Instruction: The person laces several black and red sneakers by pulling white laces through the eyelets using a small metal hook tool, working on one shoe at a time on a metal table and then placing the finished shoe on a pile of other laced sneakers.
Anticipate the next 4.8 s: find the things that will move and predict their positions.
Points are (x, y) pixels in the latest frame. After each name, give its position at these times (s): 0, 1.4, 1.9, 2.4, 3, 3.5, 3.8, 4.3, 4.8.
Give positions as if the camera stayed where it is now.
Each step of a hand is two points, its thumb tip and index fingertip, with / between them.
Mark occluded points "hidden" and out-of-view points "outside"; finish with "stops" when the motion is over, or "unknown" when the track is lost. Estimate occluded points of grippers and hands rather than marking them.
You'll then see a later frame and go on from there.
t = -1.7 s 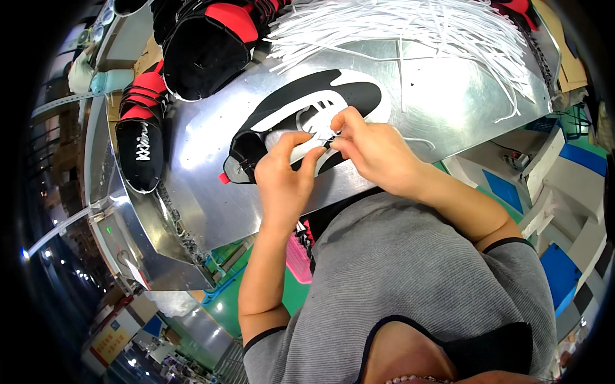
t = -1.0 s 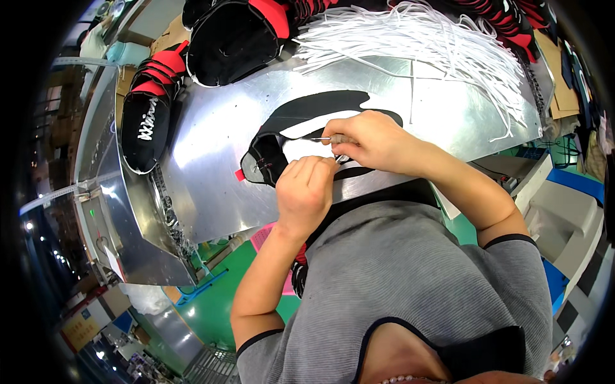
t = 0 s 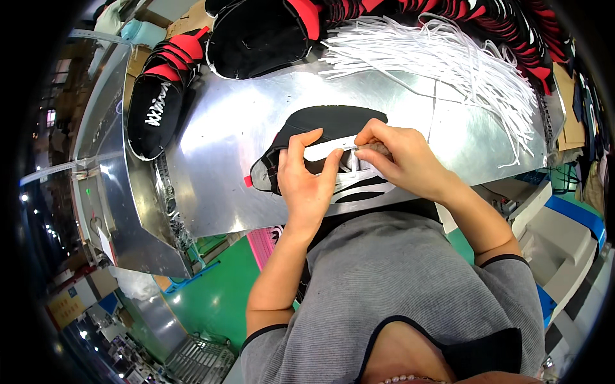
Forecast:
black and white sneaker upper: (325, 149) (343, 129) (352, 107) (341, 119) (341, 117) (343, 126) (336, 130) (343, 130) (343, 130)
white shoelace: (354, 163) (374, 146) (373, 120) (357, 123) (365, 117) (376, 143) (370, 137) stops
small metal hook tool: (371, 148) (393, 192) (400, 141) (393, 144) (401, 151) (412, 181) (394, 134) (402, 147) (398, 144)
left hand: (335, 152)/(318, 136) (355, 166)/(344, 155) (365, 152)/(355, 145) (368, 160)/(356, 153) (373, 159)/(367, 146) (354, 155)/(355, 139) (355, 163)/(349, 146) (362, 156)/(352, 144) (369, 156)/(357, 145)
right hand: (361, 151)/(365, 142) (393, 198)/(391, 189) (379, 145)/(377, 141) (373, 143)/(371, 138) (381, 152)/(384, 145) (394, 193)/(391, 182) (378, 139)/(377, 129) (387, 146)/(390, 133) (381, 144)/(386, 130)

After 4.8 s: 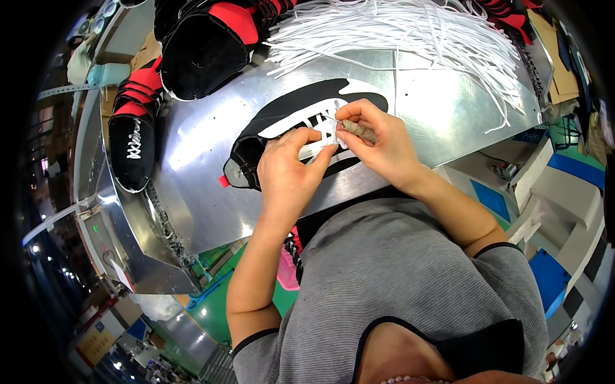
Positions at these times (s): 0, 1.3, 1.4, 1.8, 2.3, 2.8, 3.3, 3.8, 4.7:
black and white sneaker upper: (300, 127) (302, 146) (302, 147) (319, 148) (311, 160) (314, 155) (300, 152) (307, 158) (304, 161)
white shoelace: (327, 127) (337, 171) (339, 170) (365, 154) (327, 160) (335, 161) (330, 161) (326, 160) (324, 171)
small metal hook tool: (357, 130) (327, 145) (331, 140) (332, 133) (333, 123) (353, 142) (351, 136) (349, 131) (338, 155)
left hand: (332, 148)/(318, 139) (328, 171)/(326, 168) (330, 172)/(326, 169) (338, 177)/(330, 167) (321, 151)/(296, 129) (320, 152)/(301, 137) (305, 153)/(298, 134) (305, 157)/(294, 139) (316, 165)/(299, 134)
right hand: (339, 134)/(342, 117) (339, 153)/(328, 137) (336, 154)/(328, 137) outside (318, 137)/(317, 124) (342, 146)/(349, 141) (320, 152)/(310, 134) (355, 141)/(349, 130) (326, 162)/(320, 153)

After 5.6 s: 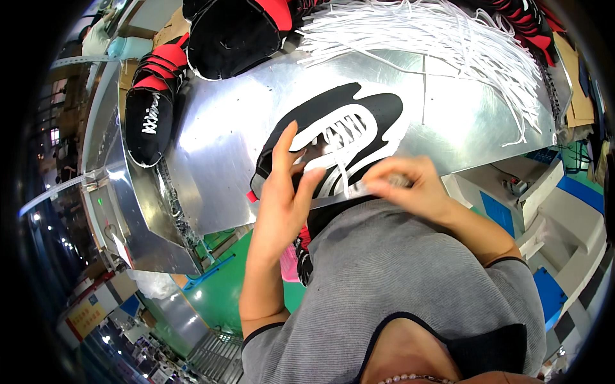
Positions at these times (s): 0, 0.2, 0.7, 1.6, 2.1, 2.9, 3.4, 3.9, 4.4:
black and white sneaker upper: (329, 139) (328, 138) (325, 135) (330, 145) (337, 160) (339, 173) (334, 174) (334, 171) (334, 177)
white shoelace: (344, 144) (346, 141) (338, 137) (354, 144) (355, 154) (342, 172) (340, 165) (341, 164) (336, 168)
small metal hook tool: (392, 181) (367, 172) (360, 145) (388, 151) (375, 122) (365, 177) (362, 173) (373, 168) (367, 147)
left hand: (319, 163)/(297, 132) (327, 178)/(315, 160) (339, 163)/(324, 154) (344, 176)/(336, 163) (329, 175)/(339, 168) (330, 191)/(308, 209) (316, 177)/(313, 183) (320, 162)/(315, 167) (312, 184)/(308, 182)
right hand: (363, 188)/(360, 176) (349, 176)/(353, 169) (337, 156)/(341, 148) (371, 161)/(374, 150) (356, 133)/(356, 119) (362, 185)/(355, 176) (364, 175)/(356, 174) (367, 177)/(364, 173) (354, 157)/(350, 142)

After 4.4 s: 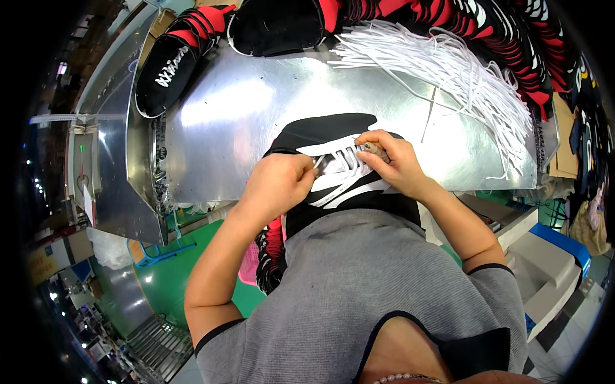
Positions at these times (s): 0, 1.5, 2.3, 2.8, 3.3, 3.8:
black and white sneaker upper: (336, 168) (179, 59) stops
white shoelace: (340, 161) (180, 63) stops
small metal hook tool: (372, 150) (330, 66) (327, 103) (326, 123) (340, 128) (342, 129)
black and white sneaker upper: (279, 24) (281, 22) (269, 137) (272, 137) (286, 121) (287, 128)
white shoelace: hidden (282, 65) (499, 234) (317, 153) (319, 146) (321, 151)
left hand: (312, 172)/(308, 170) (241, 55)/(223, 48) (314, 147)/(310, 128) (280, 108)/(300, 132) (301, 118)/(314, 120) (307, 124)/(316, 124)
right hand: (358, 155)/(358, 142) (310, 76)/(310, 74) (429, 216)/(410, 204) (308, 123)/(307, 126) (319, 129)/(320, 133) (335, 130)/(336, 123)

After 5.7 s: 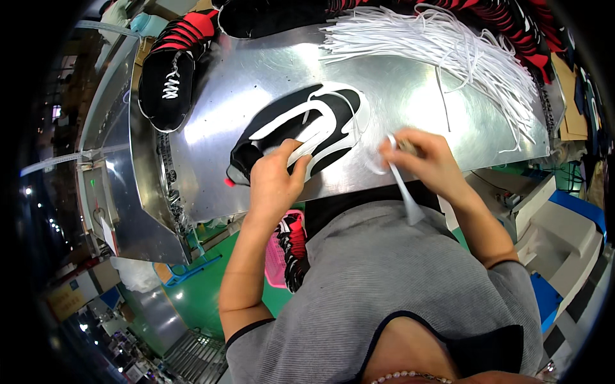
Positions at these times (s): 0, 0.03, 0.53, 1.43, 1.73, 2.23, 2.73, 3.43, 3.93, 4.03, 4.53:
small metal hook tool: (407, 147) (397, 136) (333, 79) hidden hidden hidden (379, 94) (378, 104) (423, 95) (412, 101) (387, 97)
black and white sneaker upper: (300, 130) (300, 130) (305, 135) (307, 129) (293, 132) (269, 124) (283, 124) (294, 122) (336, 109) (331, 122) (320, 92)
white shoelace: (389, 158) (380, 154) (326, 112) (328, 107) (337, 139) (353, 136) (338, 168) (343, 166) (229, 148) (224, 156) (354, 95)
left hand: (305, 155)/(299, 145) (306, 156)/(300, 146) (330, 132)/(317, 137) (328, 142)/(329, 125) (309, 166)/(320, 149) (295, 153)/(304, 137) (321, 136)/(327, 144) (315, 133)/(314, 127) (156, 170)/(158, 172) (154, 173)/(156, 175) (344, 95)/(341, 88)
right hand: (384, 160)/(384, 155) (375, 149)/(373, 142) (312, 89)/(311, 80) (338, 134)/(341, 120) (394, 135)/(393, 124) (405, 125)/(409, 124) (348, 110)/(355, 81) (350, 112)/(358, 105) (394, 99)/(392, 93) (389, 102)/(389, 96) (363, 97)/(359, 90)

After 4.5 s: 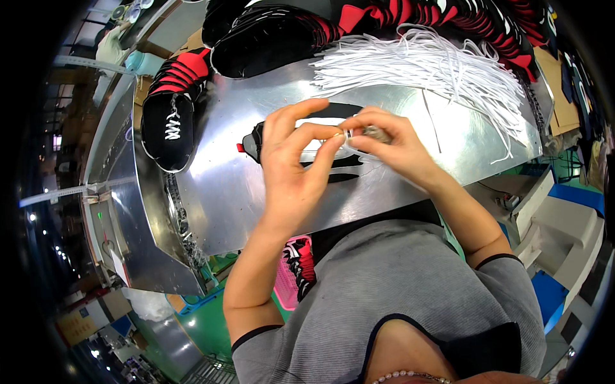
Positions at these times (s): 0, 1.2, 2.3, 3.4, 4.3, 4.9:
small metal hook tool: (375, 133) (353, 147) hidden (345, 168) (349, 168) (352, 165)
black and white sneaker upper: (312, 139) (314, 158) (323, 169) (311, 148) (316, 151) (327, 155)
white shoelace: (344, 136) (349, 167) (336, 162) (334, 146) (341, 149) (343, 174)
left hand: (334, 140)/(331, 133) (334, 152)/(328, 148) (307, 181)/(310, 171) (323, 171)/(310, 164) (330, 174)/(322, 167) (338, 189)/(335, 185)
right hand: (353, 137)/(349, 129) (352, 149)/(358, 144) (334, 128)/(337, 120) (346, 173)/(350, 162) (353, 171)/(356, 164) (347, 177)/(344, 167)

